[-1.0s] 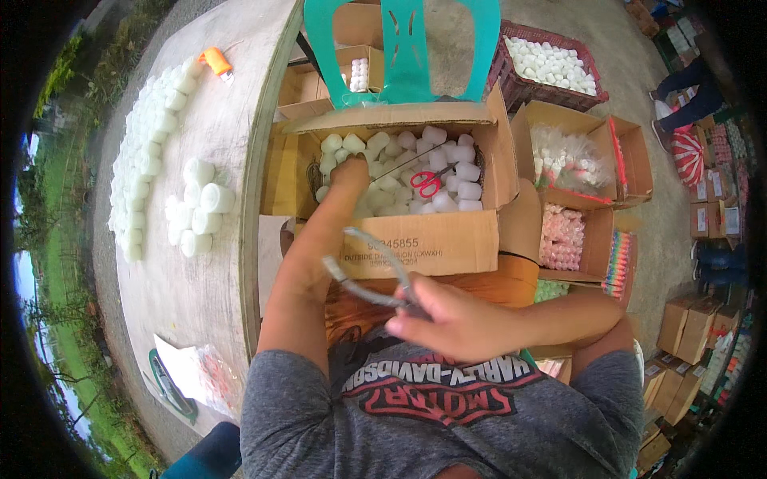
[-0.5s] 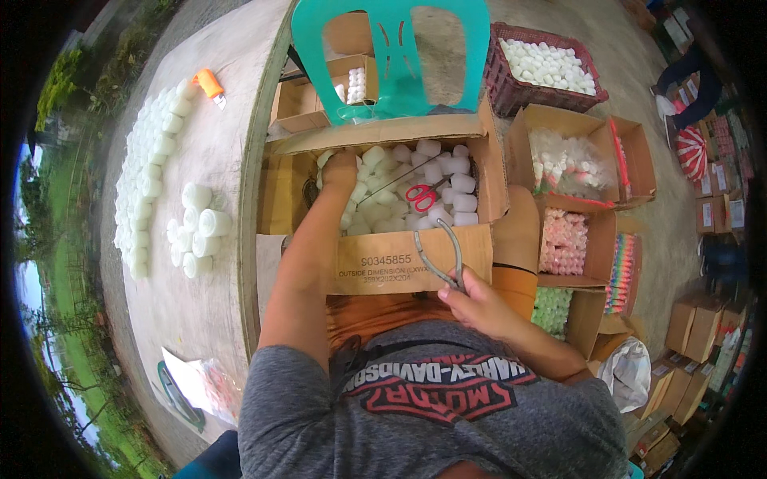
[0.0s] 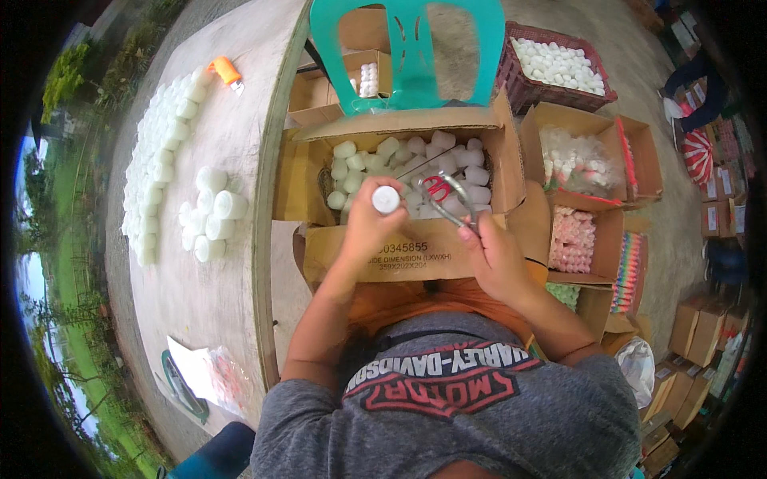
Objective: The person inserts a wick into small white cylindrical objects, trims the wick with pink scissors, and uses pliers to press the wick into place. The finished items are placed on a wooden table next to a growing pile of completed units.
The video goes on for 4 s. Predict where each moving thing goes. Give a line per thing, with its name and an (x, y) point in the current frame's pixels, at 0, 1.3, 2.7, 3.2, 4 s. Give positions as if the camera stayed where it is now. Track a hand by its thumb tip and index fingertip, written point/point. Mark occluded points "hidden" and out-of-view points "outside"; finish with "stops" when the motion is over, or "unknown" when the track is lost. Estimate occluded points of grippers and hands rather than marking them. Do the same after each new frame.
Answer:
metal pliers with curved handles: (453, 201) (482, 252) (461, 175) (468, 189) (489, 247)
small white cylindrical candle: (386, 200) (410, 244) (415, 214) (414, 220) (410, 231)
small white cylindrical candle: hidden hidden (391, 217) (396, 236) (392, 247)
left hand: (404, 204)/(395, 190) (424, 252)/(411, 231) (412, 232)/(395, 203) (423, 230)/(408, 201) (409, 242)/(394, 214)
right hand: (464, 231)/(470, 224) (443, 269)/(451, 256) (439, 208)/(452, 188) (460, 223)/(468, 219) (449, 262)/(459, 246)

